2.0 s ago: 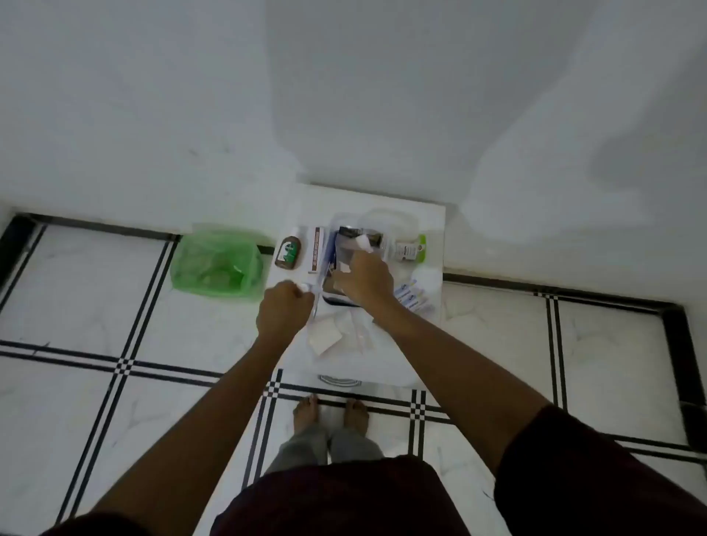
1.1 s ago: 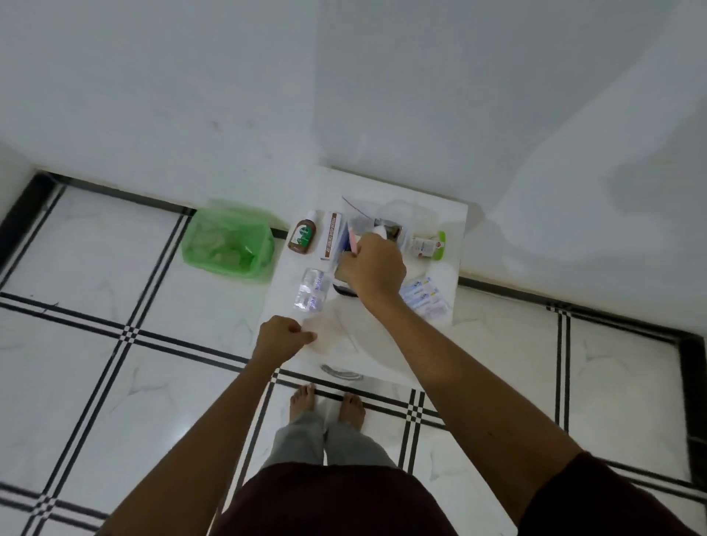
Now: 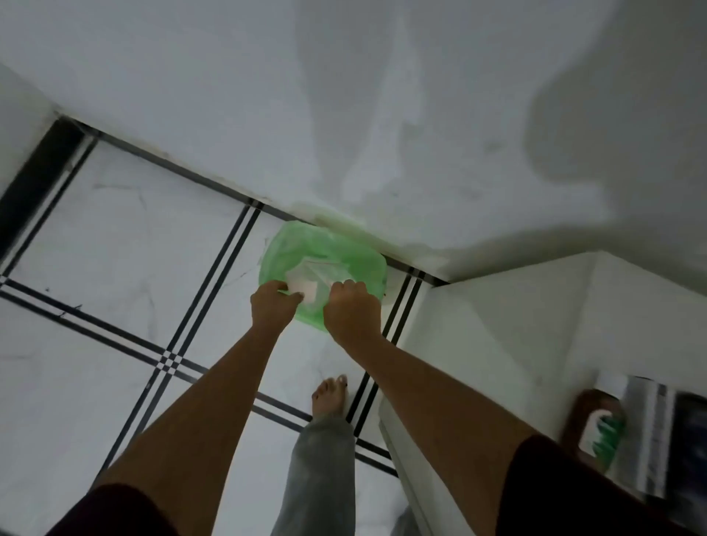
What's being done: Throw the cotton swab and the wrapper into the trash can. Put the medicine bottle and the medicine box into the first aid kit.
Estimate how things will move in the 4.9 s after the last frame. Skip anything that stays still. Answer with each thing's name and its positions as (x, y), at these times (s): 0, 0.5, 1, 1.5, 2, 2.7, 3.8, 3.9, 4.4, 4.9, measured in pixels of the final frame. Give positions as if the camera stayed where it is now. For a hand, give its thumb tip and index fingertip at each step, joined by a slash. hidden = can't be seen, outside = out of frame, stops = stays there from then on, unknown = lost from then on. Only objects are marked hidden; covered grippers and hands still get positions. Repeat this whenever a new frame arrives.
brown antiseptic bottle: (597, 425) (597, 425) (597, 425) (639, 460) (571, 400) outside outside stops
slim white medicine box: (652, 437) (652, 437) (652, 437) (652, 437) (652, 437) (652, 437) (652, 437) (652, 437) (660, 426) outside
left hand: (302, 294)/(291, 292) (353, 332)/(347, 314) outside outside (637, 474)/(601, 427) outside outside/(685, 437) outside/(696, 472) (695, 464)/(689, 494) outside
right hand: (337, 333)/(336, 321) (397, 342)/(402, 329) outside outside outside outside outside outside outside outside

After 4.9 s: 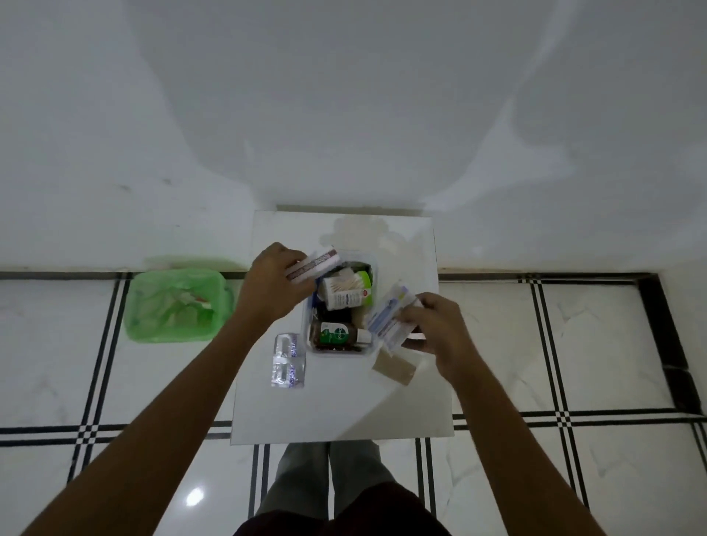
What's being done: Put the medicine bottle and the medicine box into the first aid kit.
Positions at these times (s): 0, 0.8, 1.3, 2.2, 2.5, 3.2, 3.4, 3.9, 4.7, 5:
slim white medicine box: (314, 265) (349, 264) (349, 267) stops
blue and white plaster strips: (392, 314) (341, 327) (336, 316) (335, 347) stops
silver blister pack: (288, 360) (288, 360) (288, 360) (288, 360) (289, 359) (263, 323) (293, 306) (310, 318) (322, 304) (319, 310)
tan bandage roll: (394, 366) (394, 366) (394, 366) (394, 366) (386, 364) (360, 309) (345, 311) (343, 315) (347, 314) (350, 314)
left hand: (313, 282)/(307, 262) (339, 270)/(343, 258) (336, 263)/(330, 251) (299, 365)/(261, 342) (300, 364)/(273, 353) (258, 318)/(249, 318) (287, 303)/(278, 302) (305, 314)/(296, 313) (326, 305)/(320, 320) (306, 298)/(297, 291)
right hand: (402, 318)/(401, 312) (365, 327)/(359, 304) (347, 310)/(348, 312) (388, 322)/(386, 316) (382, 365)/(390, 337) (350, 321)/(355, 294) (346, 317)/(338, 304) (352, 313)/(348, 304) (358, 316)/(355, 316) (379, 310)/(377, 301)

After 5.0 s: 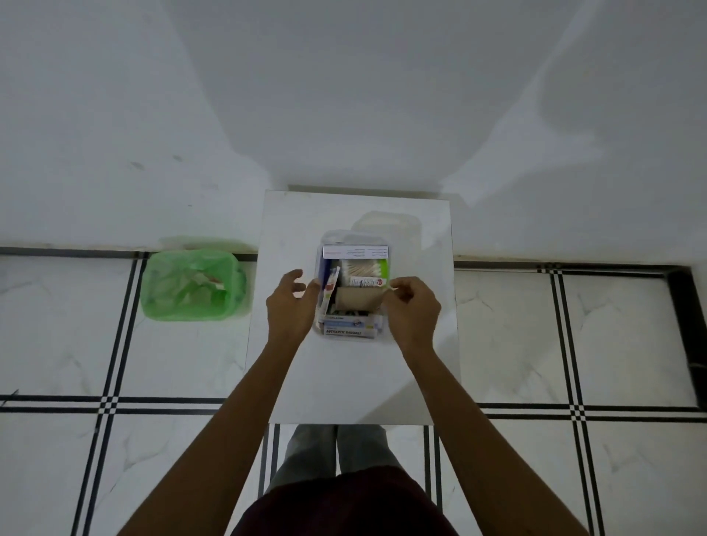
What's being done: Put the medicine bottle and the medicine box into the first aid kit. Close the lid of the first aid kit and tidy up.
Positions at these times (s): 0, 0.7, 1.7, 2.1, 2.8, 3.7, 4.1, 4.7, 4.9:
tan bandage roll: (359, 298) (325, 295) hidden hidden hidden hidden hidden hidden hidden
clear plastic first aid box: (352, 286) (316, 285) (333, 284) (333, 287) (333, 287) (333, 287) (333, 287) (335, 298) (337, 296)
black lid with first aid label: hidden (367, 287) (342, 281) (333, 277) (332, 282) (332, 286) (332, 284) (335, 296) (337, 294)
left hand: (315, 280)/(306, 273) (277, 298)/(288, 288) (307, 285)/(300, 275) (300, 290)/(294, 285) (300, 296)/(296, 296) (305, 308)/(299, 314) (295, 285)/(295, 294) (296, 269)/(297, 281) (288, 244)/(301, 267)
right hand: (390, 295)/(388, 286) (379, 307)/(385, 313) (335, 294)/(340, 289) (373, 288)/(374, 297) (362, 308)/(371, 303) (354, 318)/(373, 325) (365, 287)/(371, 299) (367, 274)/(372, 283) (370, 248)/(366, 260)

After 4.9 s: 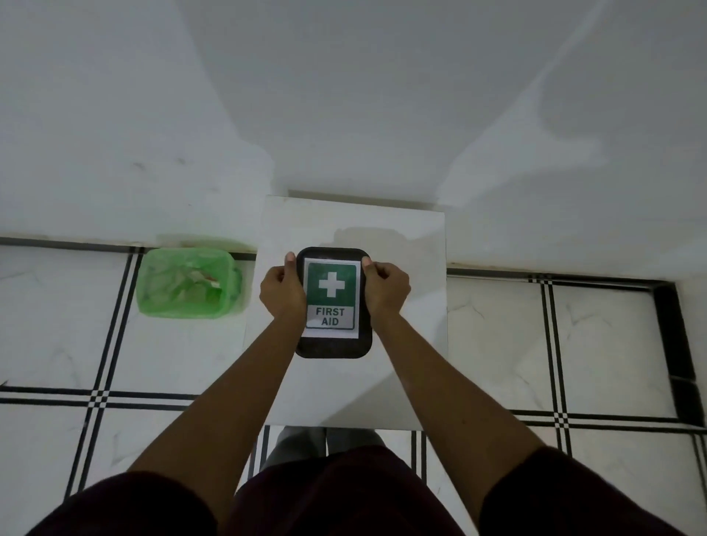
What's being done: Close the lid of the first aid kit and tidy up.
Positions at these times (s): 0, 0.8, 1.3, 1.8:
left hand: (288, 253)/(300, 275) (301, 251)/(306, 279) (304, 255)/(294, 257) (334, 305)/(322, 276)
right hand: (368, 259)/(363, 271) (367, 260)/(366, 264) (367, 254)/(369, 260) (341, 299)/(360, 270)

